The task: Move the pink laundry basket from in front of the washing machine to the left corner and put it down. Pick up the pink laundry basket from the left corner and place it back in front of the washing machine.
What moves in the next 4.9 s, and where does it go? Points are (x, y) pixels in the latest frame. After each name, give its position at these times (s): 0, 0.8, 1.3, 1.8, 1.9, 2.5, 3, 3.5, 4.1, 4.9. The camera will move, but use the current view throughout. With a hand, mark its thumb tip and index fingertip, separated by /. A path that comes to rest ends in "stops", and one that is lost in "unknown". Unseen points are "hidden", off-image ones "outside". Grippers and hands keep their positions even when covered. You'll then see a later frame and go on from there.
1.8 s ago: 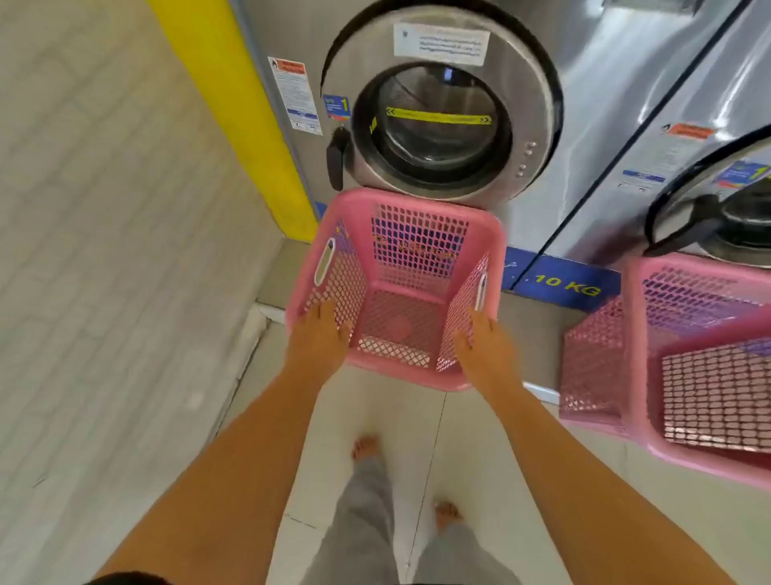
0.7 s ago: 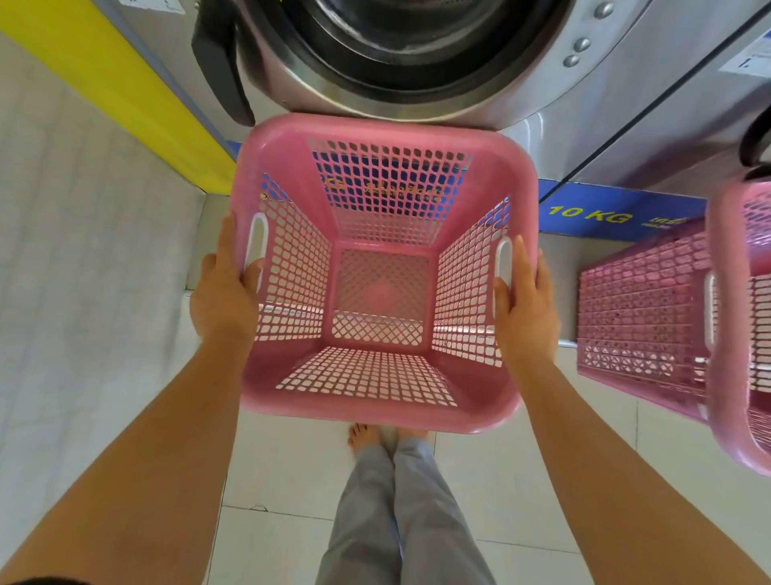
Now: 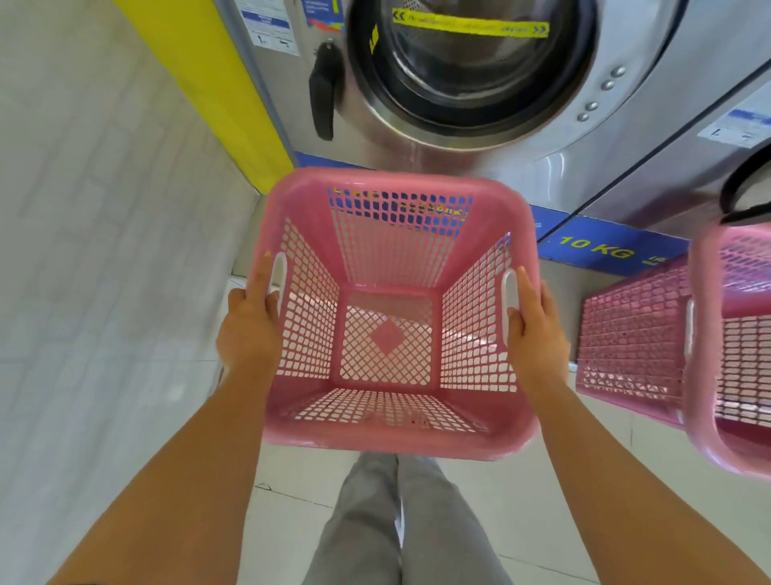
pink square laundry basket: (395, 316) (283, 444) (197, 582) (201, 560) (205, 553) (213, 532) (216, 529) (191, 531) stops
left hand: (272, 291)/(265, 253) outside outside outside outside outside outside outside outside outside
right hand: (515, 311)/(521, 271) (356, 389)/(324, 347) (155, 581)/(105, 561) (145, 565)/(108, 556) (152, 556)/(117, 547) (164, 542)/(131, 537) (169, 548)/(135, 537) outside/(165, 575) outside outside

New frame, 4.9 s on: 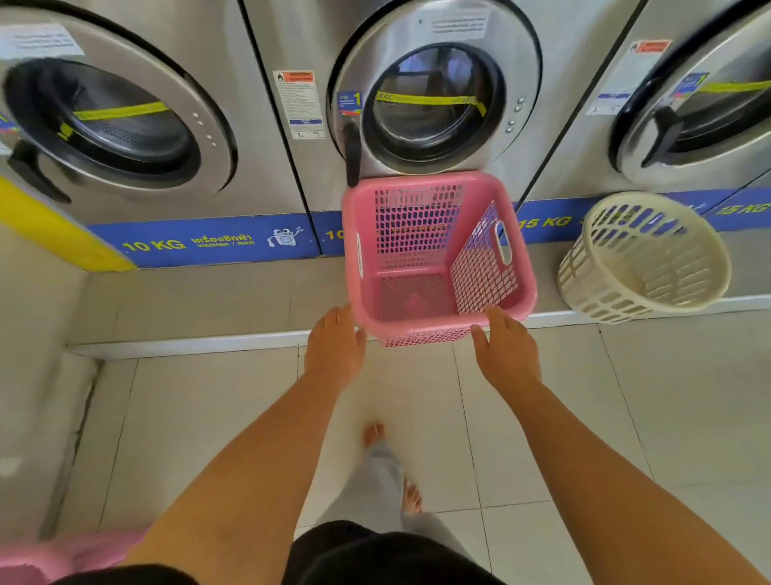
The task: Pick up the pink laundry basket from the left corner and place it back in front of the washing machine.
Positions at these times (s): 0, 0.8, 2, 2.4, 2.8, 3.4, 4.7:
pink square laundry basket: (431, 259) (429, 262) (429, 286) (402, 302) (303, 364) outside outside
left hand: (360, 330)/(347, 308) (377, 266)/(352, 250) (357, 274)/(347, 247) (314, 320)/(291, 293) (184, 463)/(134, 442) outside outside
right hand: (477, 328)/(487, 314) (506, 251)/(519, 234) (509, 252)/(505, 224) (480, 245)/(471, 213) (367, 276)/(341, 243) (63, 446)/outside outside

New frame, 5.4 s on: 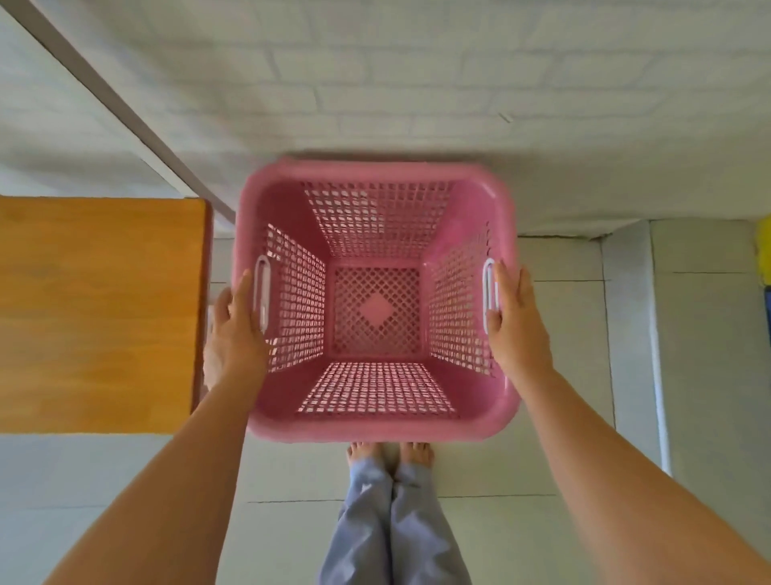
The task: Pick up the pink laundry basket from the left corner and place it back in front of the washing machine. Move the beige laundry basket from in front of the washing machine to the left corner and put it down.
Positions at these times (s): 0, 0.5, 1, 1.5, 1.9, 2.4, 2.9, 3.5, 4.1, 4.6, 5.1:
left hand: (245, 321)/(246, 270) (304, 336)/(277, 295) (408, 507)/(385, 422) outside outside outside outside outside outside outside outside
right hand: (495, 307)/(502, 259) (502, 343)/(518, 297) outside/(725, 565) outside outside unknown

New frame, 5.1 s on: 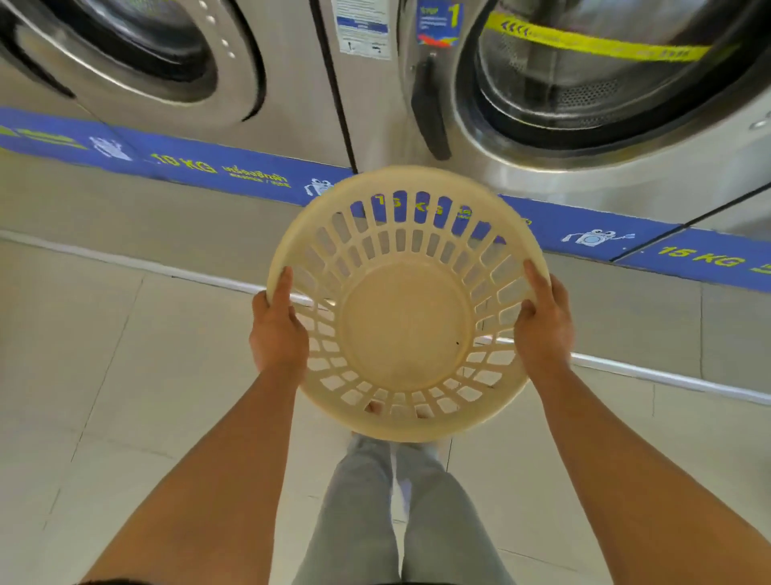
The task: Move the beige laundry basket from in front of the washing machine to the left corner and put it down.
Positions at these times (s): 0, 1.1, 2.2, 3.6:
beige round laundry basket: (405, 306) outside outside outside
left hand: (286, 309)/(283, 269) outside outside outside
right hand: (534, 303)/(534, 262) outside outside outside

